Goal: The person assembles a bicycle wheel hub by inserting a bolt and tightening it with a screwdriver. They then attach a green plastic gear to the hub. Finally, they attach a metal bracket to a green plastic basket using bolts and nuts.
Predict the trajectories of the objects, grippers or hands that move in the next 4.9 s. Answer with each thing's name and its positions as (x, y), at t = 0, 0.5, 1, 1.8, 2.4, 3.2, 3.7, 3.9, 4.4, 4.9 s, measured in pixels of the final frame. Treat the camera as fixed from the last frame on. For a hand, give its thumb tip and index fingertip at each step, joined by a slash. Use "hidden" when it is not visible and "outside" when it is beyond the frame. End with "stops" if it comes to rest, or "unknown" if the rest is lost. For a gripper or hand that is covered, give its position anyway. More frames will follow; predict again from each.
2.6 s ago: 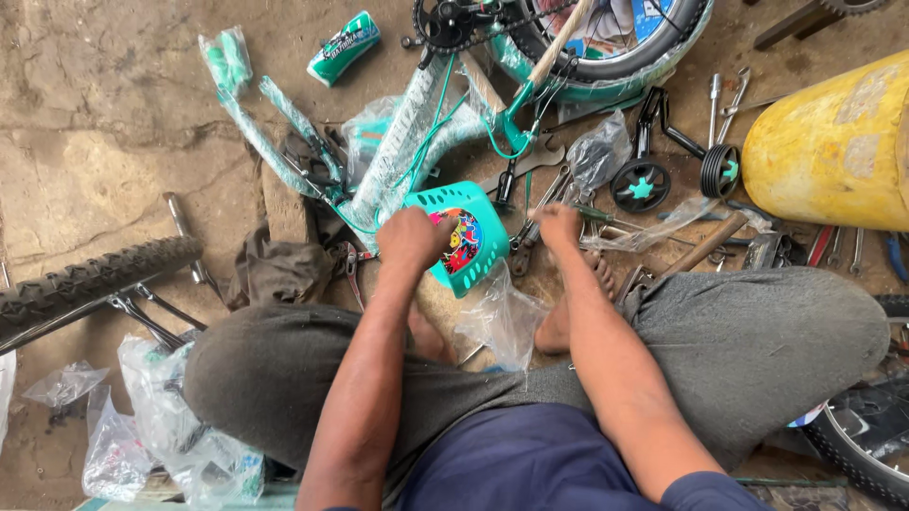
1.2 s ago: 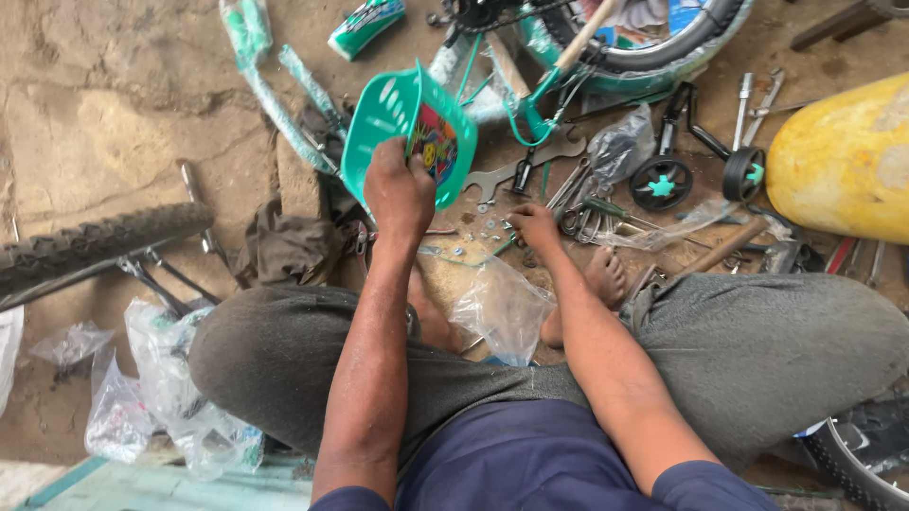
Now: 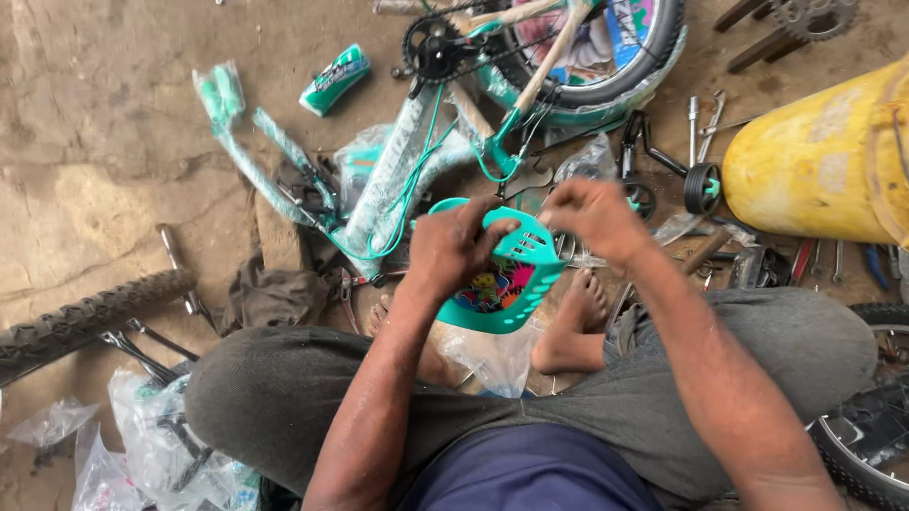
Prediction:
green plastic basket: (494, 270) (520, 294) (528, 308) (514, 266) (501, 284) (460, 255) (469, 256) (466, 258) (467, 299) (461, 311)
small flat metal plate: hidden hidden (524, 215) (530, 219) (531, 214) (503, 224) hidden hidden hidden hidden
small silver bolt: hidden (553, 221) (532, 227) hidden hidden hidden hidden hidden hidden hidden
left hand: (511, 224)/(497, 205) (506, 217)/(504, 206) (512, 225)/(511, 216) (506, 243)/(508, 235) (499, 246)/(494, 238) (499, 234)/(498, 221) (470, 215)/(468, 213) (457, 211)/(454, 202) (447, 257)/(448, 245) (445, 270)/(449, 256)
right hand: (547, 217)/(550, 210) (562, 223)/(553, 212) (542, 230)/(539, 219) (553, 224)/(551, 225) (550, 221)/(548, 217) (507, 235)/(507, 227) (498, 239)/(510, 209) (488, 251)/(500, 225) (530, 322)/(527, 299) (506, 347)/(509, 327)

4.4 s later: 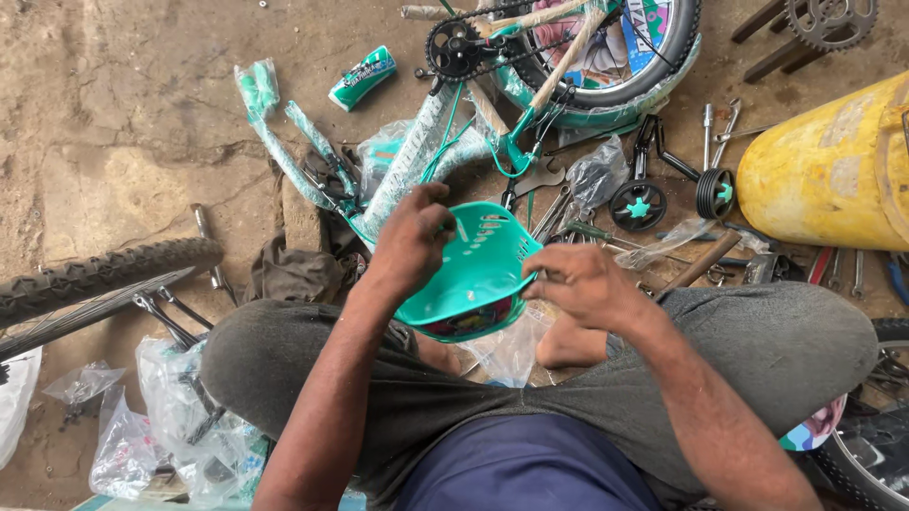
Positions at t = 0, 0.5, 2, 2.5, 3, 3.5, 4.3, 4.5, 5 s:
green plastic basket: (466, 273) (460, 284) (455, 268) (461, 225) (459, 227) (445, 225) (425, 135) stops
small silver bolt: hidden hidden hidden hidden hidden hidden (414, 184) (420, 178) (434, 170)
left hand: (449, 233)/(451, 222) (448, 249)/(453, 236) (483, 262)/(475, 261) (440, 219)/(457, 240) (437, 219)/(456, 250) (452, 211)/(461, 213) (390, 167)/(401, 175) (403, 151)/(414, 156) (417, 158)/(418, 151)
right hand: (525, 296)/(523, 274) (500, 316)/(503, 296) (500, 252)/(504, 250) (475, 261)/(484, 252) (483, 267)/(484, 254) (473, 262)/(473, 253) (543, 195)/(545, 201) (517, 211)/(522, 213) (496, 231)/(512, 229)

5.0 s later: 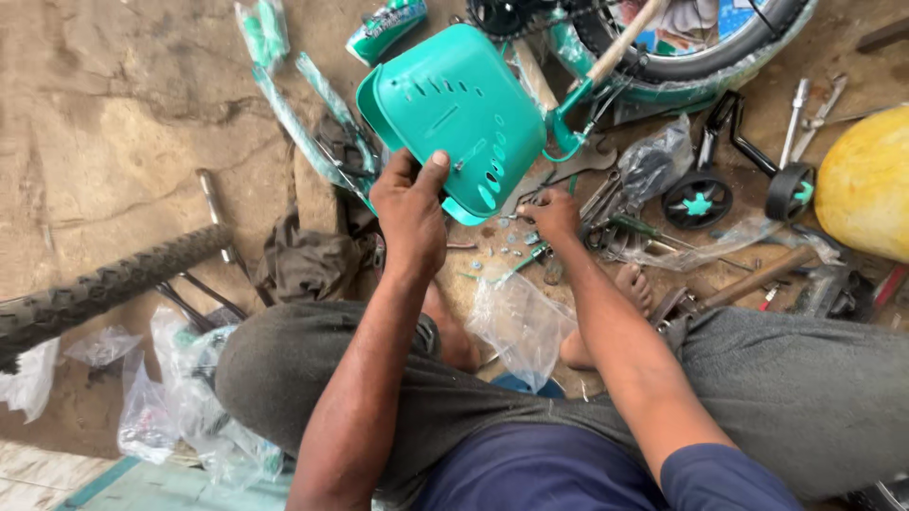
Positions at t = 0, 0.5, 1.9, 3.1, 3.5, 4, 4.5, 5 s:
green plastic basket: (454, 125) (470, 144) (514, 203) (520, 249) (530, 224) (515, 207) (533, 202) (542, 220)
black metal bracket with ring: hidden hidden (516, 205) (542, 211) (545, 224) (537, 229) (531, 212) (525, 231)
small silver bolt: (459, 166) (475, 176) hidden hidden hidden hidden hidden hidden
left hand: (439, 151)/(440, 141) (462, 171)/(455, 151) (515, 211)/(506, 210) (519, 212)/(528, 229) (530, 212)/(523, 235) (516, 209)/(505, 226) (511, 201)/(507, 215) (527, 214)/(523, 223)
right hand: (519, 209)/(536, 206) (574, 196)/(583, 184) (527, 212)/(535, 213) (549, 208)/(558, 202) (542, 226)/(548, 221) (534, 219)/(539, 219) stops

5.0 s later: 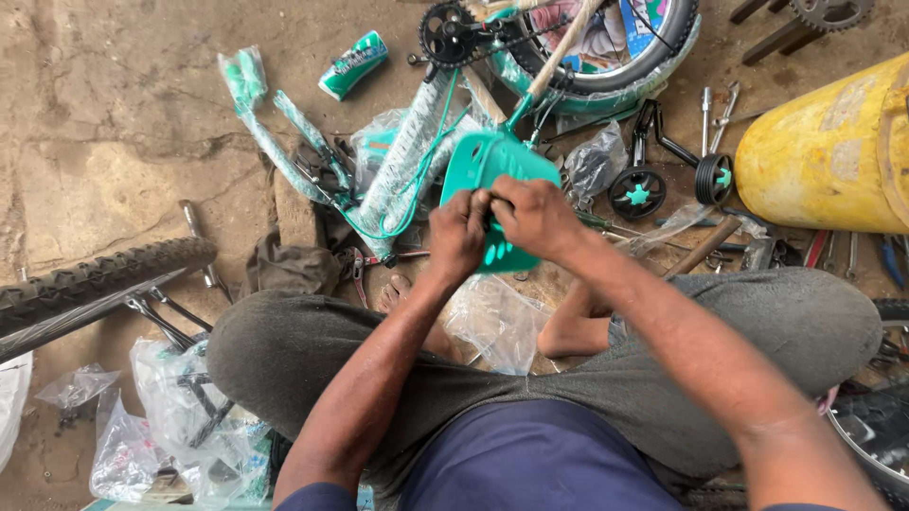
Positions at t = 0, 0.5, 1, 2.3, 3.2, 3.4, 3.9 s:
green plastic basket: (498, 199) (494, 199) (485, 191) (468, 188) (482, 203) (470, 203) (514, 251)
black metal bracket with ring: (484, 206) (486, 198) (479, 189) (467, 162) (465, 169) (474, 171) (488, 175)
left hand: (485, 192)/(483, 205) (469, 182)/(472, 201) (465, 177)/(469, 192) (464, 183)/(460, 186) (462, 184)/(457, 184) (471, 191)/(465, 187) (481, 223)/(484, 188)
right hand: (495, 198)/(498, 193) (492, 193)/(497, 189) (489, 187)/(490, 177) (566, 197)/(558, 191) (482, 236)/(493, 188) (501, 221)/(489, 187) (526, 203)/(513, 197)

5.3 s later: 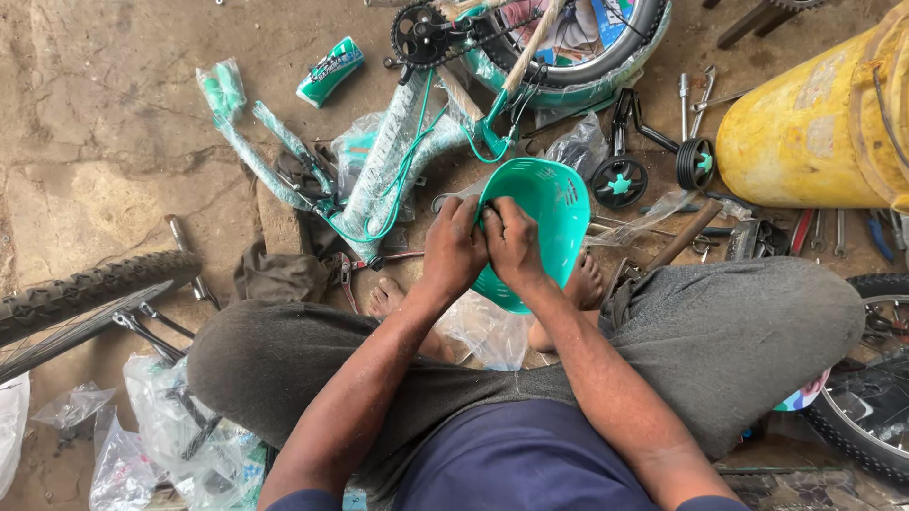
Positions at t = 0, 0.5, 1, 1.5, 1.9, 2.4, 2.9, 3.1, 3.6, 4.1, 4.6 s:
left hand: (476, 225)/(479, 201) (472, 226)/(478, 195) (476, 227)/(484, 190) (476, 230)/(483, 197) (475, 224)/(481, 195) (474, 224)/(484, 195) (474, 225)/(481, 198) (472, 226)/(481, 200) (476, 228)/(488, 202) (483, 235)/(492, 215) (483, 238)/(492, 217)
right hand: (486, 211)/(487, 209) (490, 202)/(486, 219) (495, 203)/(489, 204) (492, 206)/(492, 212) (488, 210)/(490, 212) (493, 206)/(490, 209) (495, 207)/(486, 211) (495, 206)/(484, 210) (500, 208)/(486, 213) (512, 209)/(504, 205) (511, 217)/(498, 209)

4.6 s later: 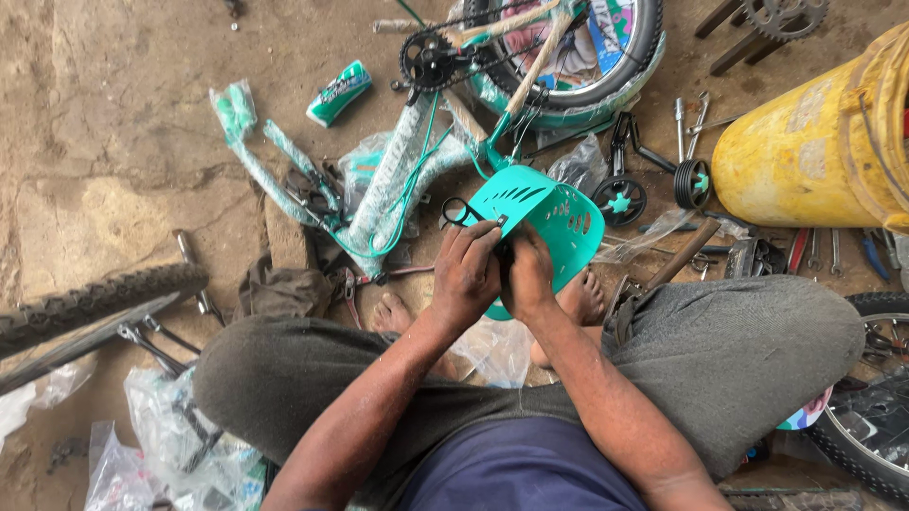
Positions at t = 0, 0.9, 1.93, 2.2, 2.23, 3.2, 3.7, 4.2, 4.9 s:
green plastic basket: (537, 238) (550, 248) (539, 237) (540, 238) (540, 238) (506, 332) (527, 389) (532, 386) (524, 379)
black metal bracket with ring: (464, 216) (475, 217) (474, 212) (474, 215) (474, 215) (502, 238) (539, 302) stops
small silver bolt: hidden hidden hidden hidden hidden hidden (609, 290) (593, 306) hidden
left hand: (489, 250)/(499, 229) (494, 257)/(505, 235) (496, 255)/(506, 231) (494, 259)/(505, 236) (494, 258)/(505, 236) (498, 297)/(494, 269) (525, 350)/(527, 328) (528, 341)/(530, 330) (526, 354)/(521, 335)
right hand: (516, 230)/(503, 222) (524, 231)/(506, 233) (522, 233)/(512, 224) (528, 232)/(515, 236) (527, 231)/(516, 238) (527, 292)/(536, 275) (616, 294)/(601, 273) (609, 315)/(592, 291) (592, 308)/(581, 308)

